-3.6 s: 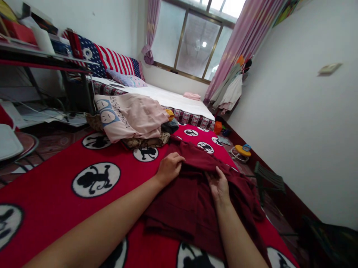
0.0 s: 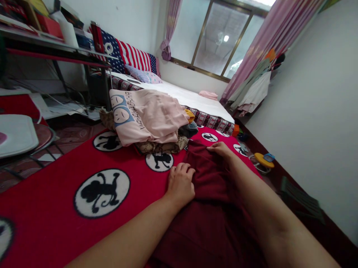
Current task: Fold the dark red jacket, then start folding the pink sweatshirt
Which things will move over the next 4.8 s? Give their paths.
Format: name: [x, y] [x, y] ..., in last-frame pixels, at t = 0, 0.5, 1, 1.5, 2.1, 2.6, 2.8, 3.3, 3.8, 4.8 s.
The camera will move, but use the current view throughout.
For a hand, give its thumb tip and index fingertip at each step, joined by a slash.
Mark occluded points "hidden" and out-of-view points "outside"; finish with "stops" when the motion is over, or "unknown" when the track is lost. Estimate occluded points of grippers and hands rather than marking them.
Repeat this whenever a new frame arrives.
dark red jacket: [211, 205] [214, 222] [220, 222] [222, 215] [230, 225] [213, 216] [206, 211] [211, 215] [214, 221] [206, 211]
left hand: [190, 183]/[195, 174] [189, 180]/[194, 174] [203, 189]/[201, 186] [206, 197]/[207, 189] [208, 188]/[203, 187] [190, 166]/[184, 154] [194, 176]/[187, 159] [179, 158]/[177, 156] [206, 178]/[216, 174] [196, 175]/[196, 175]
right hand: [205, 151]/[209, 153] [205, 162]/[207, 150] [228, 217]/[222, 203] [294, 227]/[298, 226] [354, 224]/[355, 229] [247, 248]/[246, 227] outside/[244, 258] [297, 265]/[291, 264] outside [254, 184]/[254, 179]

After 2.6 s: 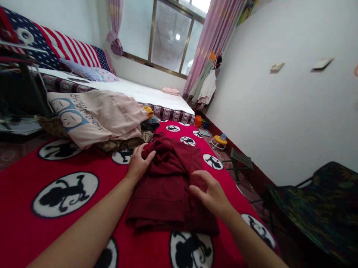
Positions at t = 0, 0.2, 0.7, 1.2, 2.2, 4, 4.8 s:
dark red jacket: [173, 179] [170, 179] [173, 179] [174, 182] [173, 182] [163, 180] [166, 180]
left hand: [153, 151]/[148, 143] [159, 159]/[152, 148] [144, 148]/[143, 147] [166, 156]/[174, 152] [160, 157]/[161, 158] [97, 133]/[96, 138] unknown
right hand: [191, 186]/[191, 176] [194, 216]/[195, 195] [215, 183]/[216, 186] [211, 192]/[210, 193] [203, 153]/[203, 150] [177, 152]/[176, 149] [197, 146]/[185, 147]

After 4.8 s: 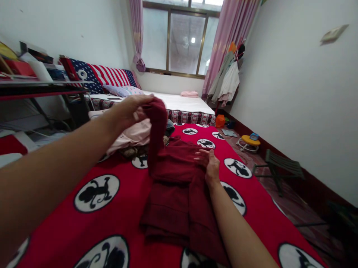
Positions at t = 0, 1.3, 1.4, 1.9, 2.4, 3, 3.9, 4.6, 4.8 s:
dark red jacket: [180, 186] [191, 189] [190, 189] [187, 190] [191, 198] [190, 197] [191, 198] [188, 194] [188, 194]
right hand: [213, 149]/[200, 151] [246, 154]/[232, 151] [245, 151]/[226, 149] [197, 162]/[196, 157] [204, 163]/[207, 162] [203, 162]/[209, 164] [209, 158]/[212, 151] [195, 161]/[194, 152] [193, 164]/[192, 155]

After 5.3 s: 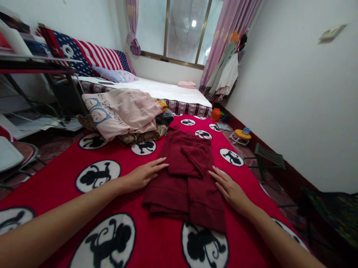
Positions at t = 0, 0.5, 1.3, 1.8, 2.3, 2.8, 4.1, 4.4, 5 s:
dark red jacket: [187, 175] [187, 172] [184, 190] [183, 181] [183, 189] [182, 185] [186, 144] [187, 158] [189, 161]
left hand: [158, 174]/[169, 166] [156, 188]/[172, 188] [154, 172]/[164, 174] [162, 151]/[162, 153] [153, 165]/[166, 160] [142, 214]/[155, 219] [167, 150]/[176, 149] [170, 175]/[169, 177] [177, 152]/[170, 143]
right hand: [215, 183]/[208, 171] [210, 186]/[199, 182] [219, 160]/[213, 159] [202, 137]/[204, 139] [210, 159]/[206, 151] [215, 213]/[203, 213] [200, 154]/[203, 153] [205, 175]/[209, 175] [207, 162]/[208, 156]

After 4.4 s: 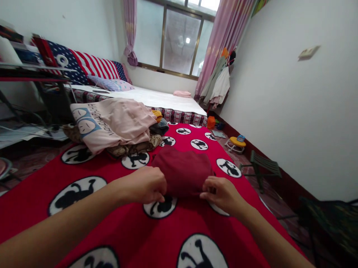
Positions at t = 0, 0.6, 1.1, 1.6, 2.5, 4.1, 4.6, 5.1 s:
dark red jacket: [182, 171] [184, 173] [185, 153] [183, 179] [186, 176] hidden [200, 136] [202, 136]
left hand: [163, 192]/[162, 195] [172, 164]/[164, 154] [177, 139]/[173, 127] [139, 185]/[155, 188] [188, 186]/[189, 179] [169, 165]/[172, 166] stops
right hand: [202, 190]/[206, 191] [204, 174]/[204, 167] [206, 143]/[207, 141] [224, 200]/[213, 192] [190, 153]/[188, 151] unknown

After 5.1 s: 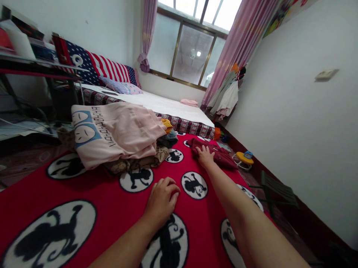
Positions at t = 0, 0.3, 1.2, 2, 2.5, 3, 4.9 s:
dark red jacket: [214, 153] [214, 154] [206, 151] [208, 147] [211, 153] stops
pink printed sweatshirt: [119, 132] [119, 132] [119, 132] [119, 132] [119, 132] [119, 132] [166, 226]
left hand: [177, 192]/[181, 194] [177, 192]/[180, 193] [176, 191]/[180, 194] [176, 192]/[180, 194] [177, 190]/[180, 192] [171, 190]/[177, 182] [136, 258]/[156, 198]
right hand: [198, 155]/[195, 148] [195, 158]/[193, 150] [220, 154]/[221, 149] [207, 141]/[208, 141] [177, 160]/[181, 153] [182, 190]/[182, 181] unknown

